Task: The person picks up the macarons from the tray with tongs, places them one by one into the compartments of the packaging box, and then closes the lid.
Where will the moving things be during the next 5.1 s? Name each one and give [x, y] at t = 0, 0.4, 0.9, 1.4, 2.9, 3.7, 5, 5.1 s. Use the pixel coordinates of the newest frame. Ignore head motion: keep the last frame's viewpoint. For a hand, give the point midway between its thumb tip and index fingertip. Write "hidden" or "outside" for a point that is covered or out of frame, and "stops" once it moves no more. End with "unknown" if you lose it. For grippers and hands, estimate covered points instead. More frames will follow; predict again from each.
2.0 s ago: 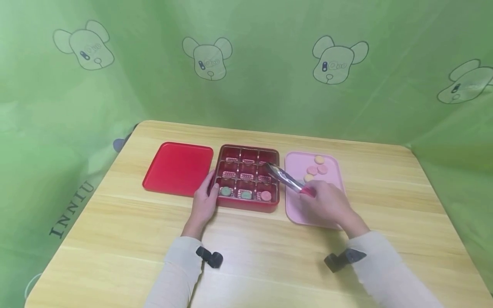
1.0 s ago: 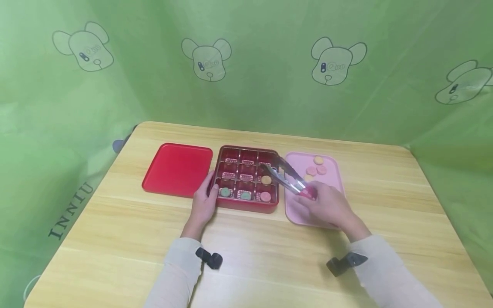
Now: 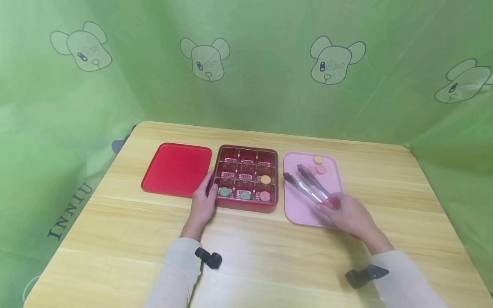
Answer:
metal tongs with red handle: [312, 188] [312, 194] [313, 196] [312, 197] [275, 176] [261, 175] [283, 178] [285, 177]
green macaron: [300, 184] [300, 184] [299, 185] [299, 185] [258, 164] [246, 165] [243, 177] [243, 177]
right hand: [333, 205] [335, 208] [335, 212] [335, 215] [298, 191] [285, 191] [304, 195] [306, 195]

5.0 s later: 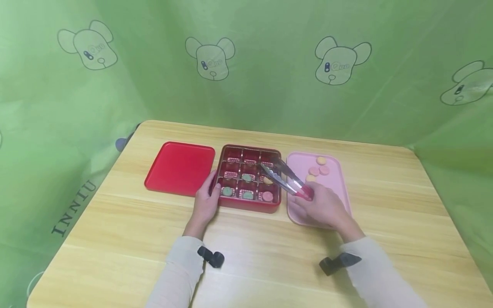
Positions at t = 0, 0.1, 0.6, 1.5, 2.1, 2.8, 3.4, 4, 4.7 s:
metal tongs with red handle: [287, 178] [289, 178] [303, 180] [324, 190] [324, 193] [322, 195] [321, 195] [318, 187] [298, 172]
yellow macaron: [310, 178] [310, 178] [310, 178] [310, 178] [310, 178] [310, 180] [308, 182] [304, 175] [283, 160]
right hand: [307, 196] [309, 196] [323, 199] [344, 209] [345, 212] [343, 211] [340, 213] [340, 207] [320, 189]

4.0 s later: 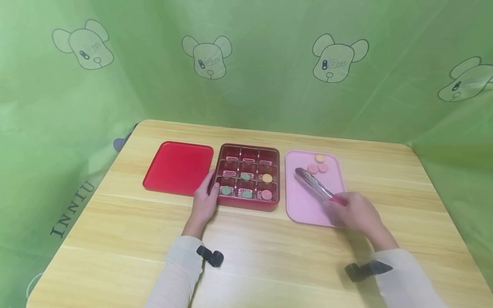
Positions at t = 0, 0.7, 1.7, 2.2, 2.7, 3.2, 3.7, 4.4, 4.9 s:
metal tongs with red handle: [317, 185] [296, 170] [248, 167] [247, 168] [251, 168] [263, 165] [283, 165] [315, 173] [322, 179]
yellow macaron: [303, 173] [281, 158] [233, 159] [231, 160] [230, 175] stops
right hand: [339, 205] [319, 187] [270, 179] [269, 180] [273, 179] [285, 182] [302, 184] [333, 191] [342, 198]

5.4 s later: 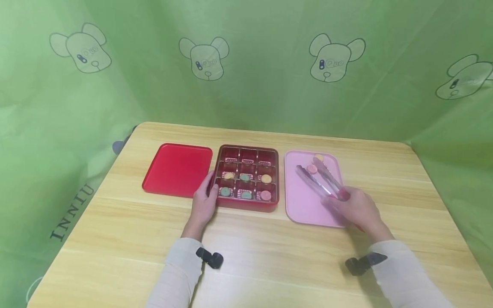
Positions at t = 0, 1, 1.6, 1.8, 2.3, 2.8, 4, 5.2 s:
metal tongs with red handle: [323, 182] [323, 182] [325, 184] [325, 183] [319, 175] [297, 163] [303, 161] [334, 175]
pink macaron: [312, 169] [311, 170] [311, 171] [312, 170] [305, 163] [281, 152] [267, 163] [267, 163]
right hand: [342, 199] [343, 200] [344, 201] [346, 200] [341, 192] [317, 181] [323, 183] [353, 196]

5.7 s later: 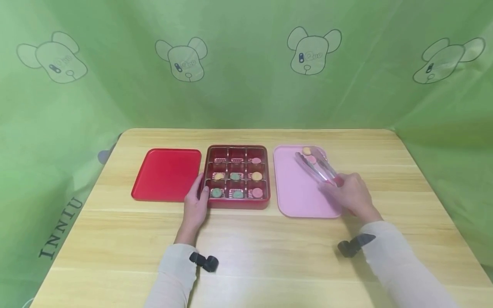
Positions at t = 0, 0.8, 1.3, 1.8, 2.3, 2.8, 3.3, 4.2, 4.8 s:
metal tongs with red handle: [320, 169] [322, 168] [323, 169] [323, 168] [321, 167] [310, 162] [295, 158] [258, 157] [260, 158]
pink macaron: [311, 159] [312, 159] [312, 159] [311, 158] [309, 158] [298, 152] [283, 149] [245, 150] [236, 160]
right hand: [337, 185] [340, 187] [339, 186] [339, 187] [339, 185] [331, 179] [316, 173] [281, 167] [280, 167]

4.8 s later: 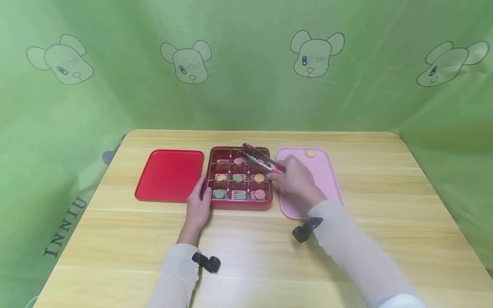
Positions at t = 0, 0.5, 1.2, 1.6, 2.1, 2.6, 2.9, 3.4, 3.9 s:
metal tongs with red handle: [263, 159] [270, 156] [298, 155] [311, 160] [318, 163] [319, 164] [320, 164] stops
right hand: [283, 168] [294, 167] [316, 171] [330, 173] [336, 178] [337, 179] [339, 177] [339, 180] [340, 182]

